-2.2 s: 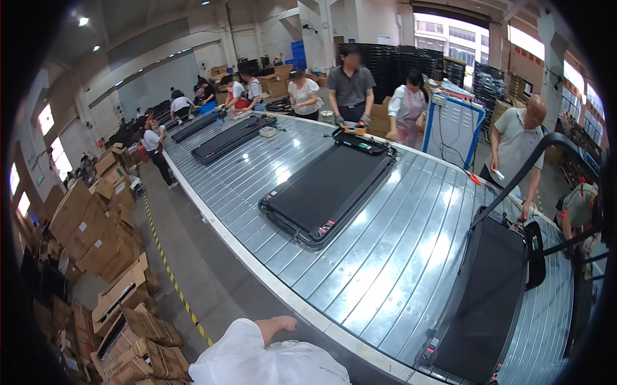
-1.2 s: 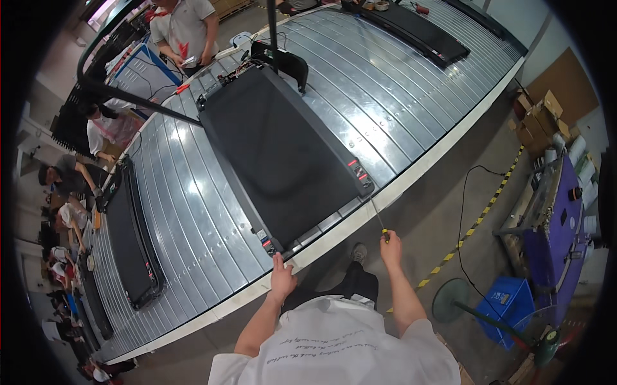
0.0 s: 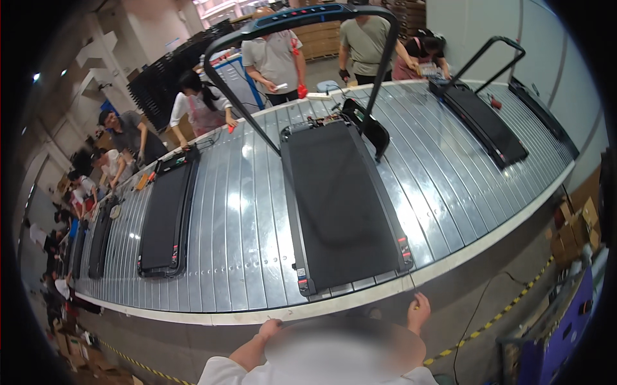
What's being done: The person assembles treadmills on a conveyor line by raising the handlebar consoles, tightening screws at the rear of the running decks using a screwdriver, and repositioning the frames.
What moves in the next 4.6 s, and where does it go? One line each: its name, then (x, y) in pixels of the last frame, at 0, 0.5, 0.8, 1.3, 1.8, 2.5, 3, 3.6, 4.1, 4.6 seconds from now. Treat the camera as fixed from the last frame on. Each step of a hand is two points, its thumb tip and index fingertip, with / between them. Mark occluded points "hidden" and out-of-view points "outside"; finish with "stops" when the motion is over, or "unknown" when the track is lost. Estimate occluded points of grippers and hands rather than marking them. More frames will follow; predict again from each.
yellow and black screwdriver: (416, 296) (420, 310) (421, 318) (415, 319) (413, 320) (425, 307) (411, 297) (399, 318) (301, 322) (298, 322)
left hand: (280, 328)/(281, 325) (288, 344)/(289, 339) (284, 349)/(284, 345) (284, 346)/(284, 343) (278, 351)/(278, 348) (283, 346)/(283, 342) (290, 325)/(290, 323) (305, 314)/(309, 312) (298, 301)/(300, 305) (296, 302)/(299, 307)
right hand: (419, 302)/(426, 294) (420, 313)/(419, 310) (418, 319)/(420, 318) (413, 323)/(415, 318) (412, 318)/(417, 313) (425, 311)/(436, 305) (406, 306)/(404, 301) (392, 318)/(392, 318) (299, 327)/(301, 325) (296, 328)/(298, 324)

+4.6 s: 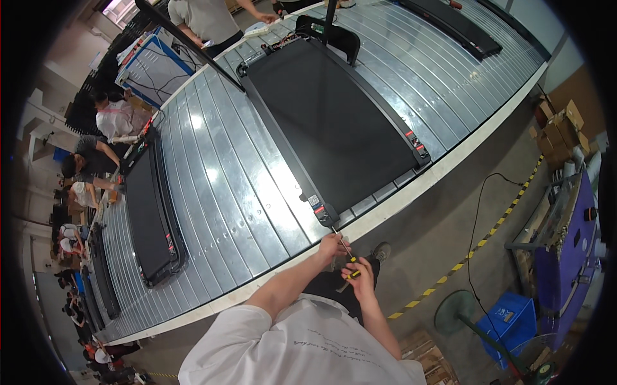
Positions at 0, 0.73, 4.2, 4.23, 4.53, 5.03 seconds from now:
yellow and black screwdriver: (352, 259) (340, 267) (240, 353) (237, 361) (217, 384) (178, 361)
red safety key with cord: hidden hidden outside outside outside (174, 367)
left hand: (339, 234)/(343, 238) (339, 246)/(342, 249) outside outside outside (171, 368)/(176, 363)
right hand: (355, 267)/(354, 261) (354, 271)/(345, 269) (227, 347)/(225, 344) (227, 359)/(226, 355) outside (175, 363)/(177, 364)

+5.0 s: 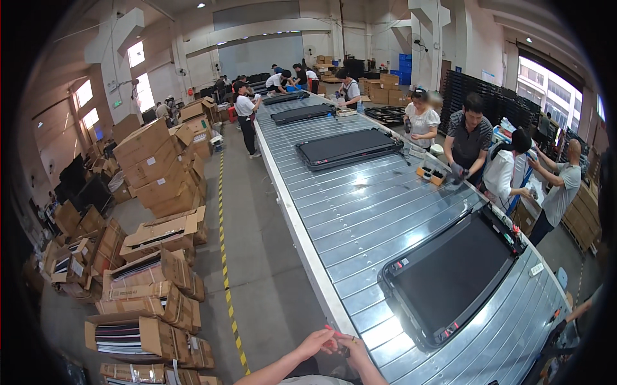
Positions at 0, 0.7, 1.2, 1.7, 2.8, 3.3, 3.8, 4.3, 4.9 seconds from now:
yellow and black screwdriver: (345, 345) (338, 287) (343, 299) (339, 292) (371, 298) (397, 375) hidden hidden outside
red safety key with cord: (331, 332) (343, 278) (351, 292) (348, 288) (368, 289) (394, 365) hidden hidden outside
left hand: (332, 332)/(338, 337) (341, 280)/(341, 288) (347, 288)/(348, 296) (345, 288)/(347, 296) (200, 110)/(238, 66) unknown
right hand: (341, 340)/(335, 336) (344, 280)/(340, 281) (350, 293)/(349, 292) (346, 287)/(342, 286) (362, 293)/(363, 293) (392, 365)/(392, 365) (391, 371)/(391, 367) (379, 369)/(377, 364) outside

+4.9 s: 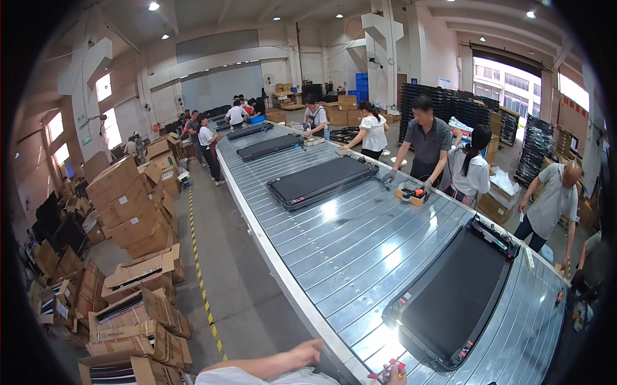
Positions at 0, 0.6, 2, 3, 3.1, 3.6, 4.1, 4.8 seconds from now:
yellow and black screwdriver: (400, 372) (415, 346) hidden (491, 302) (492, 301) (493, 304) (534, 342) outside
red safety key with cord: (390, 368) (406, 341) (491, 344) (487, 298) (488, 297) (488, 299) (535, 334) outside
left hand: (318, 357)/(324, 340) (341, 350)/(354, 343) (426, 286)/(424, 276) (430, 273)/(431, 268) (430, 273)/(431, 269) (433, 276)/(432, 268) (425, 320)/(429, 314) (411, 318)/(415, 312)
right hand: (397, 363)/(397, 360) (412, 337)/(410, 338) (495, 341)/(492, 342) (482, 301)/(487, 295) (482, 302)/(487, 296) (486, 302)/(488, 299) (534, 336)/(534, 338) unknown

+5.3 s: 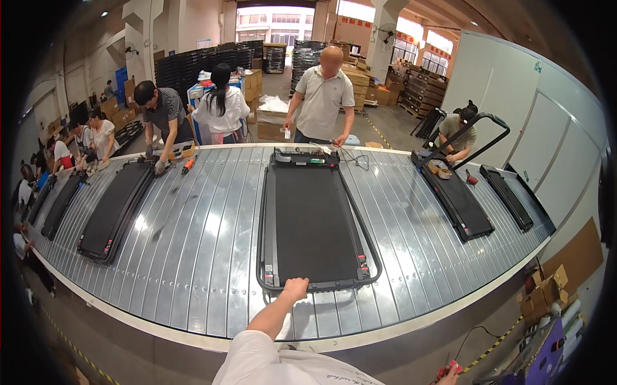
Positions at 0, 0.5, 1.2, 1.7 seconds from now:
yellow and black screwdriver: (457, 371) (375, 343) (335, 288) (315, 257)
red safety key with cord: (450, 368) (370, 336) (331, 284) (310, 254)
black treadmill with folding handlebar: (312, 219) (296, 232) (325, 180) (322, 168)
left hand: (302, 293)/(304, 286) (298, 300)/(305, 281) (314, 207)/(319, 192) (315, 76)/(304, 51)
right hand: (455, 363)/(448, 364) (378, 328)/(371, 334) (331, 255)/(322, 253) (311, 255)/(314, 259)

